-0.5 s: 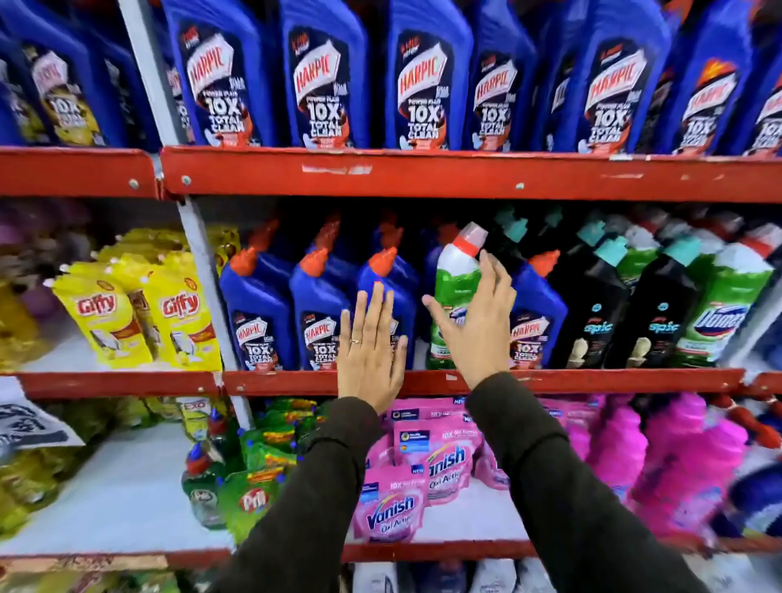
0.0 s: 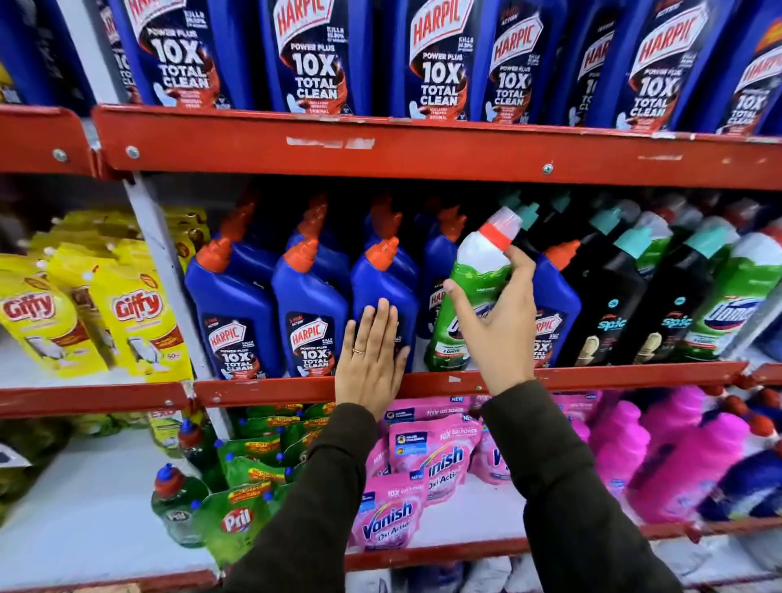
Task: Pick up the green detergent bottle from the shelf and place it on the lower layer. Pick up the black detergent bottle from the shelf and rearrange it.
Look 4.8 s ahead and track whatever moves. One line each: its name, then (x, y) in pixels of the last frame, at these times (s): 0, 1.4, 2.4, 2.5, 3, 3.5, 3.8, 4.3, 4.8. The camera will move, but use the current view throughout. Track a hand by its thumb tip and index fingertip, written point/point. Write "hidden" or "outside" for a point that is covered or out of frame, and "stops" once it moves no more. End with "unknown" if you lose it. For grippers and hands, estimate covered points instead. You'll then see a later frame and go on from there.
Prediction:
green Domex bottle with red cap: (470, 293) (465, 485) (466, 493) stops
blue Harpic bottle with orange cap: (549, 312) (549, 312) (481, 308) (462, 312) stops
black Spic bottle with teal cap: (670, 303) (670, 303) (670, 303) (670, 303) (670, 303) (670, 303) (680, 287) (688, 301) (571, 296)
right hand: (451, 281)/(503, 249) (443, 496)/(486, 433) (460, 286)/(501, 268) (439, 291)/(480, 272) (541, 252)/(595, 232) (581, 273)/(637, 262) (672, 258)/(713, 254) (677, 276)/(731, 271) (564, 254)/(616, 247)

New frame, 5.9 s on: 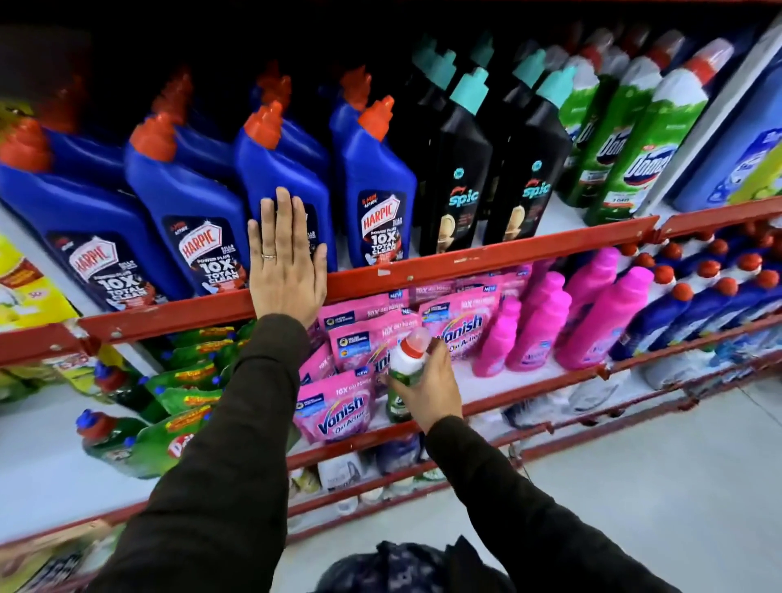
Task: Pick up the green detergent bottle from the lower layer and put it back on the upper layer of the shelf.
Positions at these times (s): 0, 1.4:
green Domex bottle with red cap: (404, 375) (599, 142)
right hand: (381, 378)/(427, 347) (576, 119)/(635, 93)

